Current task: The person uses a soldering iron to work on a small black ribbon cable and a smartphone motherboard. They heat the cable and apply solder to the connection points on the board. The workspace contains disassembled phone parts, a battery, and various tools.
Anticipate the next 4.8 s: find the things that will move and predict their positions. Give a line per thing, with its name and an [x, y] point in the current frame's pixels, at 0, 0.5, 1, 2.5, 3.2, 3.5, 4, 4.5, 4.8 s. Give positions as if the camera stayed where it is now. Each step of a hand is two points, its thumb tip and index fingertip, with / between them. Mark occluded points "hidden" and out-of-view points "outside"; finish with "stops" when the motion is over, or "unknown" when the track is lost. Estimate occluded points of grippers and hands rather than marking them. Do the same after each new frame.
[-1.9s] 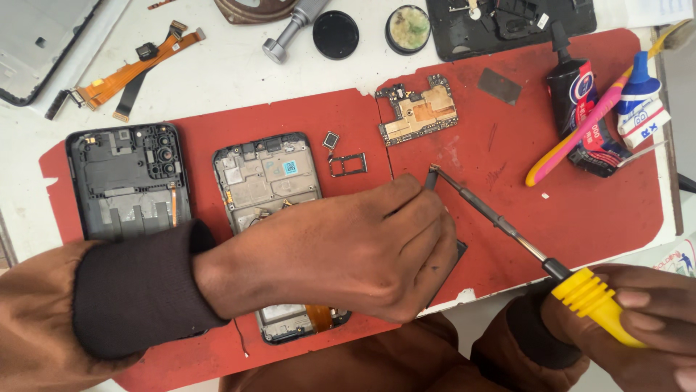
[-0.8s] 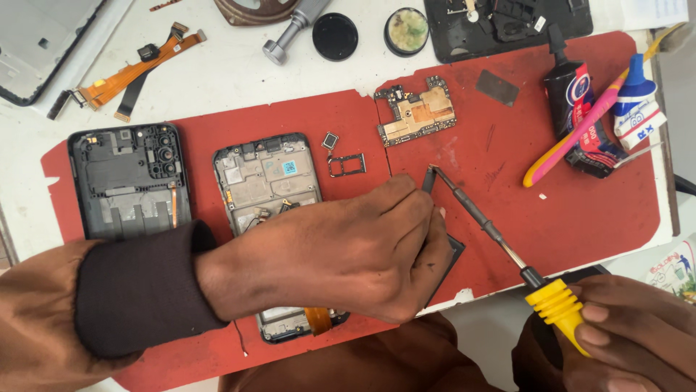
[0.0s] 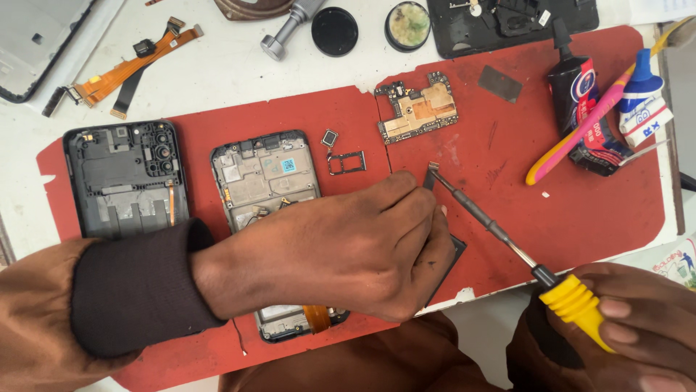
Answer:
yellow-handled soldering iron: [544, 275] [541, 271] [546, 267] [618, 248] [591, 231] [597, 222] [594, 220] [616, 219] [636, 218]
left hand: [408, 220]/[404, 212] [405, 225]/[407, 213] [410, 227]/[413, 214] [406, 221]/[392, 228] [403, 220]/[399, 221] [406, 225]/[402, 220] [406, 223]/[404, 218] [407, 225]/[401, 220] [412, 225]/[402, 224]
right hand: [584, 320]/[590, 281] [598, 315]/[593, 284] [583, 325]/[587, 294] outside/[691, 286] outside/[669, 271] outside/[664, 250] outside/[670, 248] outside/[682, 236] outside/[681, 240]

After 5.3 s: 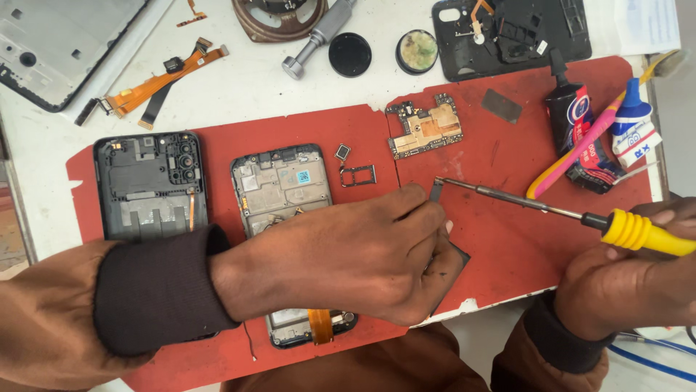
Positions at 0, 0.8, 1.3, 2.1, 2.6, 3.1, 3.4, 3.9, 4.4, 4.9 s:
yellow-handled soldering iron: [595, 221] [588, 226] [626, 221] [670, 199] [601, 204] [595, 186] [601, 189] [598, 205] [609, 215] [692, 242]
black ribbon cable: [436, 193] [438, 199] [433, 204] outside outside outside outside outside outside outside
left hand: [416, 232]/[390, 248] [416, 241]/[395, 246] [410, 271]/[429, 242] [390, 61]/[397, 28] [416, 22]/[440, 5] [355, 10]/outside outside outside outside outside
right hand: outside/[655, 238] outside/[661, 253] outside/[667, 250] outside [673, 216]/[656, 203] [641, 198]/[654, 186] [656, 213]/[656, 206] [616, 231]/[669, 224] outside/[678, 244] outside

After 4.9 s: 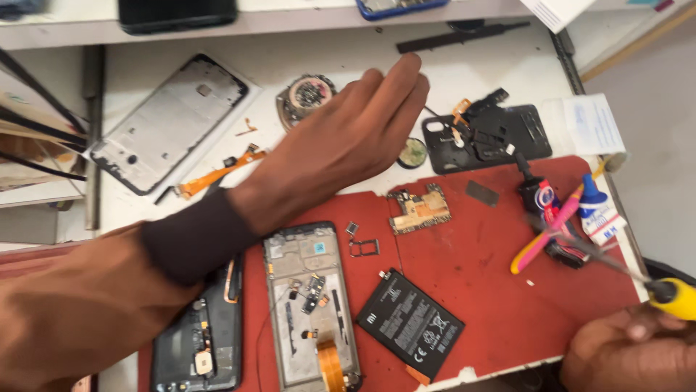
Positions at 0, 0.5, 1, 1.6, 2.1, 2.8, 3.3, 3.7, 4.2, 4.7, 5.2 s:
yellow-handled soldering iron: [659, 290] [663, 285] [659, 294] [645, 296] [639, 298] [654, 279] [565, 201] [628, 204] [672, 220] [672, 217] [660, 210]
black ribbon cable: [431, 112] [425, 282] [450, 303] [429, 305] [426, 279] [417, 307] stops
small dark flat metal blade: [482, 193] [482, 193] [482, 193] [482, 193] [482, 193] [482, 193] [482, 193] [482, 193] [477, 202] [457, 169] [405, 142]
left hand: [378, 105]/[399, 75] [399, 275]/[411, 268] [424, 345]/[426, 338] [414, 301]/[416, 304] [383, 308]/[400, 296] [373, 277]/[396, 256] [381, 177]/[386, 135] [405, 171]/[412, 136] [469, 199]/[468, 181] [451, 171]/[453, 156] [400, 133]/[397, 134]
right hand: [689, 310]/[672, 307] [695, 316]/[683, 319] [673, 313]/[673, 322] [661, 320]/[656, 331] [679, 322]/[658, 326] outside/[666, 321] [669, 263]/[639, 257] [690, 275]/[661, 254] outside outside outside/[680, 285]

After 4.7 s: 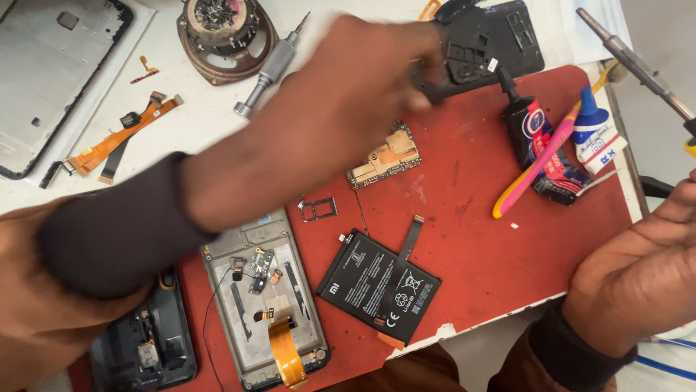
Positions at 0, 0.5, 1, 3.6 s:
yellow-handled soldering iron: [689, 123] [673, 117] [670, 112] hidden
small dark flat metal blade: [431, 91] [355, 59] [354, 58] [371, 113]
left hand: [425, 95]/[426, 74] [353, 49]/[350, 52] [353, 48]/[346, 54] [366, 107]/[365, 104]
right hand: outside outside/[687, 201] outside/[687, 197] unknown

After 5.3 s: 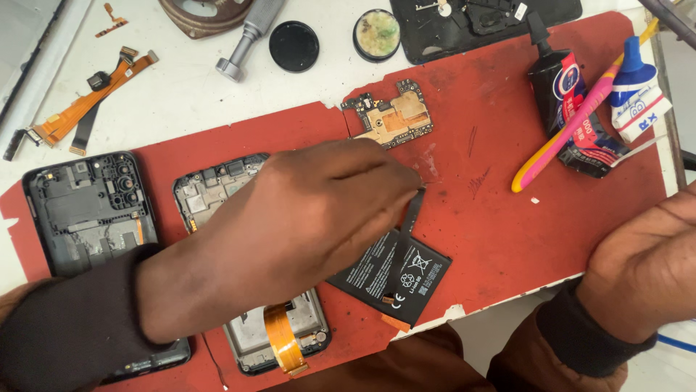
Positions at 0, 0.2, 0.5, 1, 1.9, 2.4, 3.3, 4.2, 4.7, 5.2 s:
yellow-handled soldering iron: hidden hidden [641, 227] [619, 246] [591, 241] [597, 253] [616, 261] [600, 261] [601, 263] [621, 250]
black ribbon cable: [403, 243] [403, 243] [403, 243] [403, 243] [403, 243] [397, 257] [416, 255] [415, 253] [416, 256] [409, 253]
small dark flat metal blade: hidden hidden [423, 180] [416, 186] [411, 184] [405, 192] [408, 208] [405, 207] [400, 207] [404, 184]
left hand: [399, 216]/[408, 190] [400, 206]/[411, 181] [402, 192]/[417, 172] [390, 207]/[402, 185] [382, 219]/[392, 192] [365, 232]/[373, 216] [353, 247]/[361, 239] [353, 244]/[387, 211] [356, 250]/[376, 221] [385, 193]/[399, 174]

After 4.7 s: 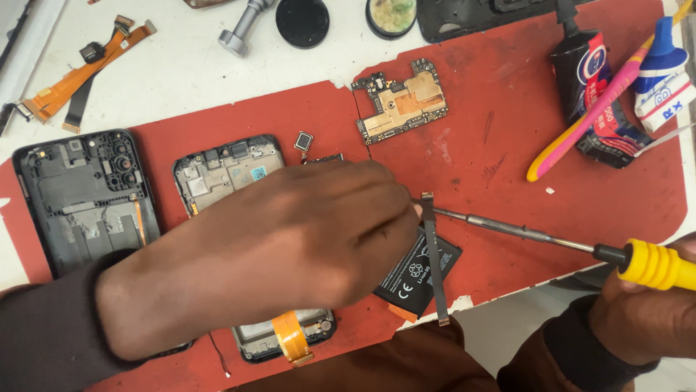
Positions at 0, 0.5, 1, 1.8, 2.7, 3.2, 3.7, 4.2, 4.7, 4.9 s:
yellow-handled soldering iron: [611, 255] [634, 244] [631, 242] [646, 247] [651, 256] [648, 249] [653, 245] [650, 246] [645, 245] [637, 243]
small dark flat metal blade: [419, 203] [425, 177] [426, 184] [422, 186] [425, 190] [420, 181] [422, 213] [414, 203] stops
left hand: [366, 247]/[391, 217] [403, 187]/[420, 165] [407, 192]/[427, 166] [403, 191]/[411, 172] [407, 190]/[413, 175] [399, 182]/[409, 165] [398, 222]/[399, 203] [381, 214]/[394, 196] stops
right hand: outside/[658, 268] [691, 262]/[644, 263] [687, 258]/[644, 261] [666, 247]/[657, 246] [666, 256]/[659, 257] [670, 254]/[653, 254] [664, 254]/[649, 262] [664, 251]/[657, 241] [661, 246]/[654, 244] [657, 244]/[650, 242]

